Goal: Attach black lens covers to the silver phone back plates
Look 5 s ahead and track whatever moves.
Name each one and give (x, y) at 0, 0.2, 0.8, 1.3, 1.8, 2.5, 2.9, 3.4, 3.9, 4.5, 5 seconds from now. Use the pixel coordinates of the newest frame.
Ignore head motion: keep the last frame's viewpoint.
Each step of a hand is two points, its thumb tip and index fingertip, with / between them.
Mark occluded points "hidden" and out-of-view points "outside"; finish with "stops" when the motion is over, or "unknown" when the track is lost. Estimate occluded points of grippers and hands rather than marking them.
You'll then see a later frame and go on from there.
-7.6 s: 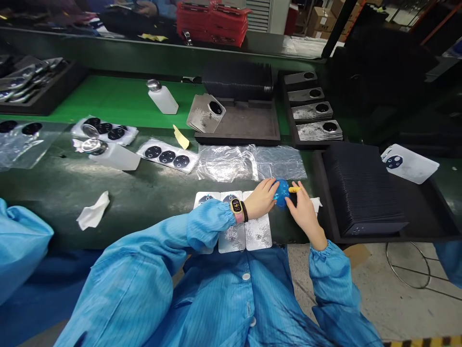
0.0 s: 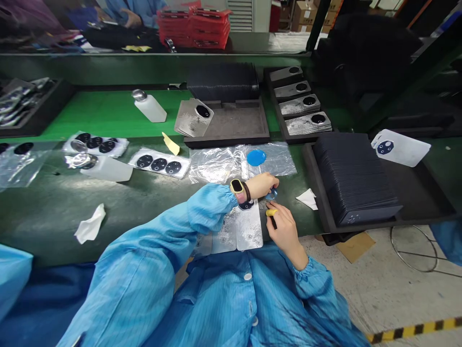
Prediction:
bunch of blue protective films: (256, 157) (256, 157) (256, 157) (256, 157) (256, 157) (256, 158) (257, 160) (253, 168) (251, 173) hidden hidden
clear plastic bag: (243, 162) (243, 162) (243, 162) (240, 164) (243, 164) (260, 152) (275, 155) (270, 163) (263, 169) (242, 169) (248, 171)
left hand: (267, 188)/(271, 190) (267, 188)/(268, 192) (244, 157)/(249, 149) (185, 177)/(178, 182) (199, 173)/(195, 177) (259, 155)/(260, 158) (255, 164)/(262, 156) (250, 179)/(256, 168) (246, 187)/(254, 174) (227, 163)/(229, 158) unknown
right hand: (270, 214)/(262, 211) (270, 215)/(261, 211) (273, 209)/(268, 212) (258, 179)/(255, 179) (253, 185)/(250, 187) (276, 160)/(274, 157) (286, 161)/(301, 152) (283, 167)/(294, 157) (280, 168)/(283, 157) (241, 183)/(235, 178) (251, 165)/(254, 161)

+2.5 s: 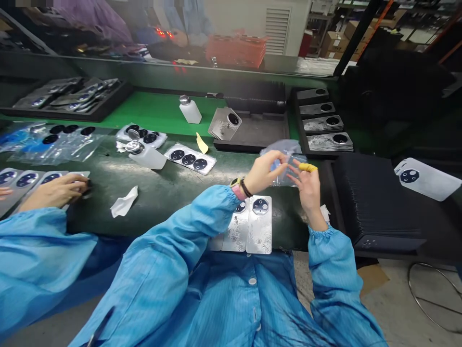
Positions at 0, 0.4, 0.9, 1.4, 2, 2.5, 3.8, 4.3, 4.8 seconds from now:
bunch of blue protective films: (275, 167) (274, 169) (269, 176) (267, 181) hidden hidden hidden hidden hidden
clear plastic bag: (282, 162) (294, 167) (287, 174) (280, 178) (261, 174) (267, 178) (133, 296) hidden hidden
left hand: (283, 164)/(283, 167) (274, 172)/(282, 166) (268, 185)/(275, 176) (262, 192)/(271, 181) (249, 167)/(251, 163) unknown
right hand: (298, 171)/(295, 168) (305, 174)/(321, 168) (300, 179)/(312, 171) (298, 179)/(302, 169) (259, 188)/(255, 182) (273, 172)/(275, 169) unknown

